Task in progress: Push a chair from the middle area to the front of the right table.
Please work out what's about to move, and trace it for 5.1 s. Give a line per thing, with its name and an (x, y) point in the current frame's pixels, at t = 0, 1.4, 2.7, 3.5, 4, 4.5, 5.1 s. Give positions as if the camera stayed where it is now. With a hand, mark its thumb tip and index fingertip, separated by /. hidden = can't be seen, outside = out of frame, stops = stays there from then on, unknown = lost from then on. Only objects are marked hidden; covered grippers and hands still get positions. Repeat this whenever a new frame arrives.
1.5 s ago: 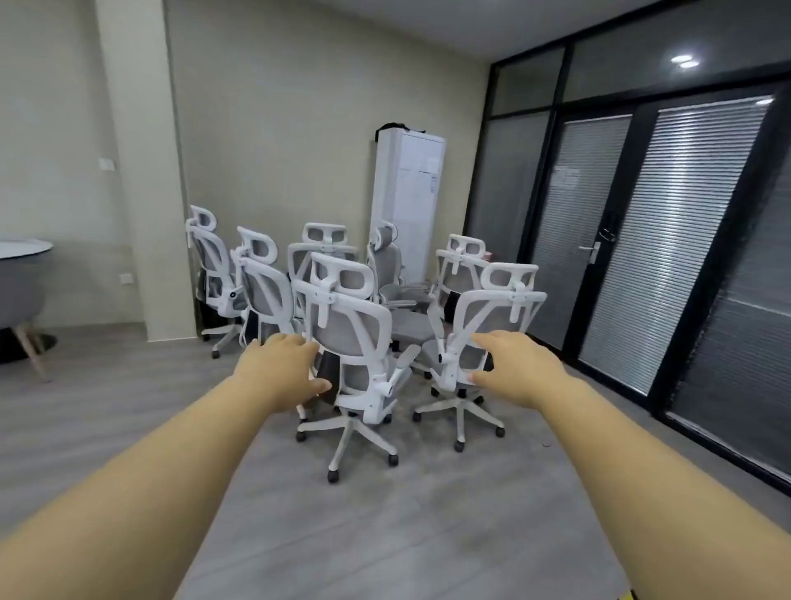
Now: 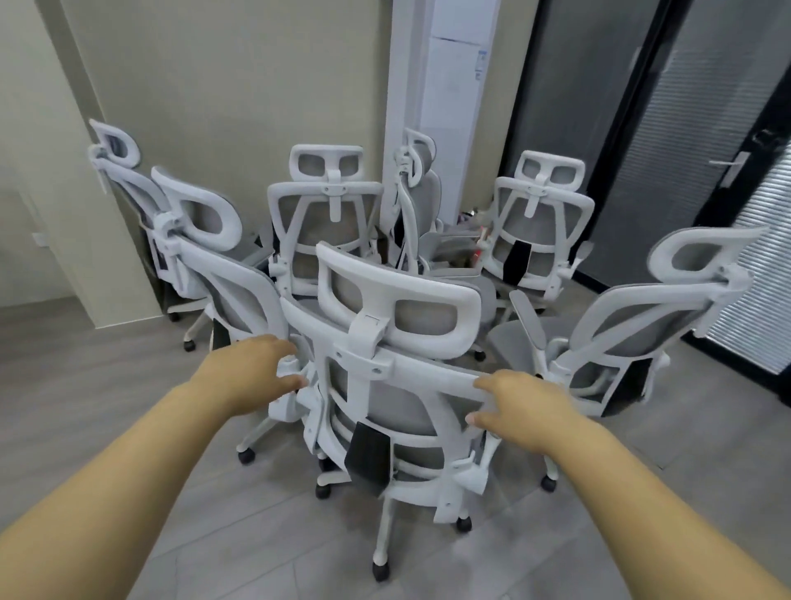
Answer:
white office chair with grey mesh: (386, 402) (433, 520) outside hidden hidden hidden hidden
left hand: (309, 372)/(299, 350) (351, 521)/(354, 481) outside unknown
right hand: (468, 408)/(474, 379) outside/(536, 577) unknown

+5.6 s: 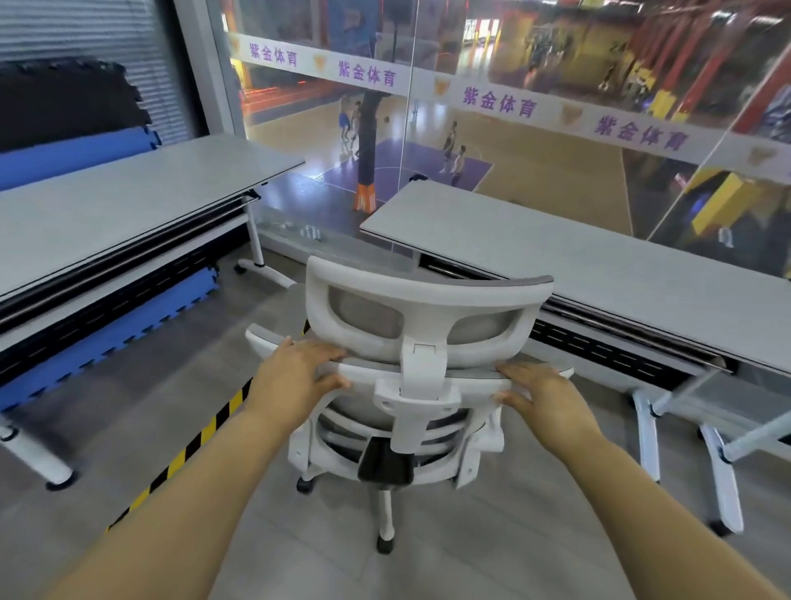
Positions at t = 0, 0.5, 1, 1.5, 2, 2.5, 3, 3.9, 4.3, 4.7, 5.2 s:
white office chair with grey mesh: (408, 396) (443, 346) (446, 334) (439, 325) stops
left hand: (349, 372)/(346, 347) (426, 299)/(417, 284) (434, 290)/(429, 271) (375, 383)/(357, 359) outside unknown
right hand: (497, 391)/(495, 366) (533, 313)/(529, 297) (541, 298)/(537, 281) (519, 338)/(517, 320) outside unknown

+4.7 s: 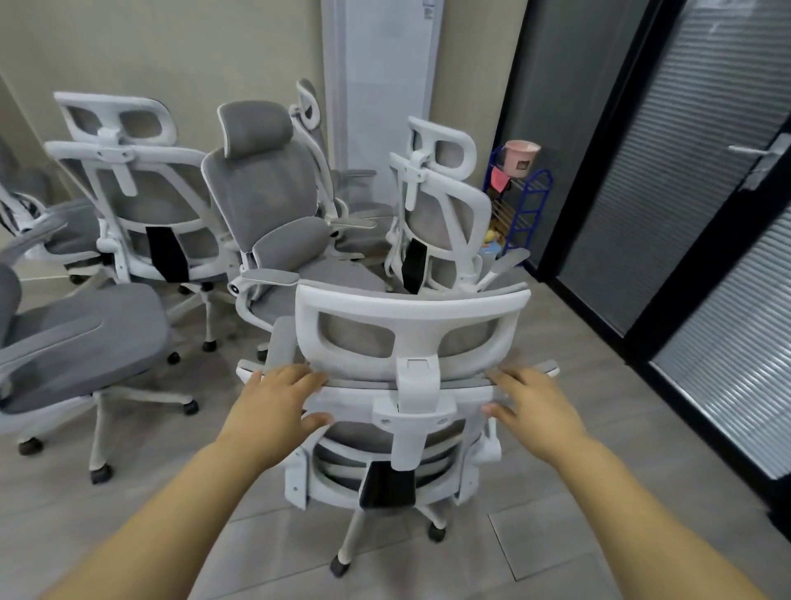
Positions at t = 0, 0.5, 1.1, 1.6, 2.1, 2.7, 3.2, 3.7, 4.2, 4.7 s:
white office chair with grey mesh: (398, 408) (387, 444) (344, 562) outside outside hidden hidden hidden hidden hidden
left hand: (337, 411)/(328, 375) (275, 443)/(277, 407) (131, 577)/(165, 521) outside unknown
right hand: (484, 401)/(485, 366) (450, 461)/(465, 428) outside unknown

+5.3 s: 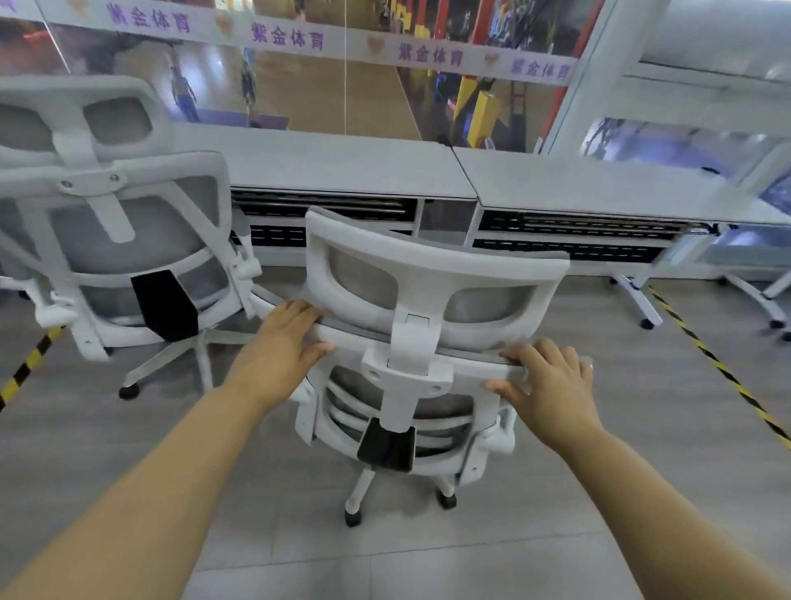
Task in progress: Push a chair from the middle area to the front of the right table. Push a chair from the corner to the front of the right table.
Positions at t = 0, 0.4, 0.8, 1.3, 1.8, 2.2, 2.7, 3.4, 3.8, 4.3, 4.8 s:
white office chair with grey mesh: (403, 377) (373, 301) (356, 257) (355, 242) (353, 237) (361, 246) (361, 246) hidden hidden hidden hidden
left hand: (330, 338)/(324, 311) (312, 254)/(307, 233) (300, 205)/(295, 189) (296, 195)/(295, 180) (297, 194)/(293, 171) (283, 229)/(272, 229) (104, 404)/(74, 398) unknown
right hand: (486, 381)/(503, 356) (433, 275)/(450, 275) (403, 233)/(417, 222) (400, 213)/(414, 201) (397, 208)/(407, 195) (398, 222)/(403, 206) (295, 321)/(292, 296) unknown

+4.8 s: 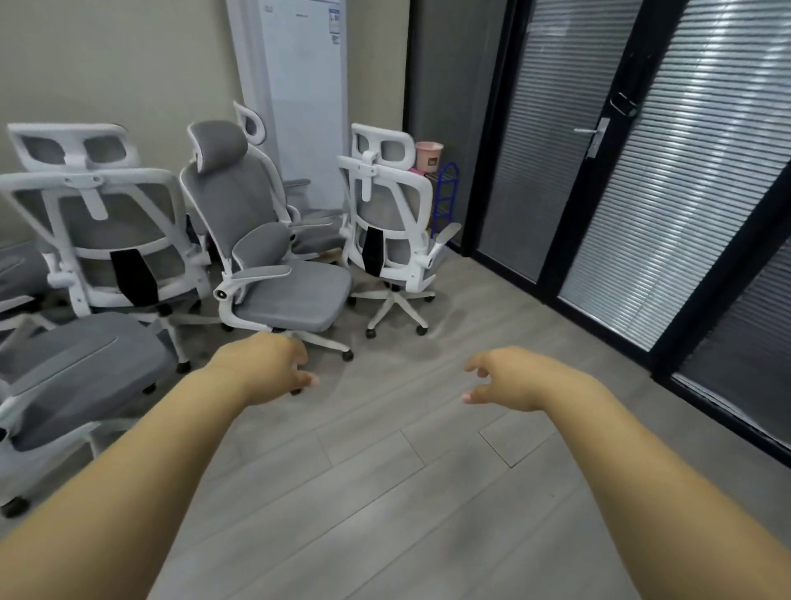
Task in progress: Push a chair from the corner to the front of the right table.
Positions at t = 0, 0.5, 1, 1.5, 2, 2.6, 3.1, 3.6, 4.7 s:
white office chair with grey mesh: (387, 216) (387, 216) (387, 216) (387, 216) (381, 212) (386, 226) (406, 235) (446, 263) (497, 377)
left hand: (317, 377)/(299, 373) (336, 257)/(326, 253) (331, 201)/(323, 200) (338, 177)/(331, 177) (351, 163)/(350, 156) (356, 173)/(359, 165) (369, 184)/(372, 174) (403, 204)/(409, 194) (486, 265)/(502, 268)
right hand: (459, 396)/(463, 362) (425, 260)/(431, 250) (394, 205)/(399, 198) (386, 184)/(390, 181) (389, 168)/(392, 161) (403, 181)/(401, 173) (420, 184)/(421, 178) (455, 210)/(460, 202) (460, 307)/(477, 315)

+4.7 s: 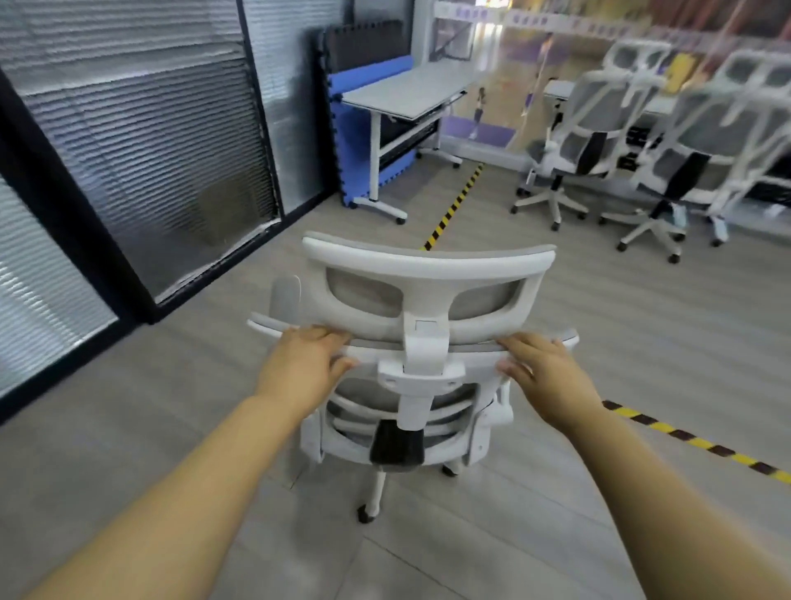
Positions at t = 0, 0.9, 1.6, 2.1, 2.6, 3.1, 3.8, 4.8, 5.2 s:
white office chair with grey mesh: (414, 377) (661, 390) outside outside outside outside outside outside outside
left hand: (355, 359)/(347, 337) (667, 328)/(667, 310) outside outside outside outside outside outside outside
right hand: (503, 357)/(496, 338) outside outside outside outside outside outside outside outside

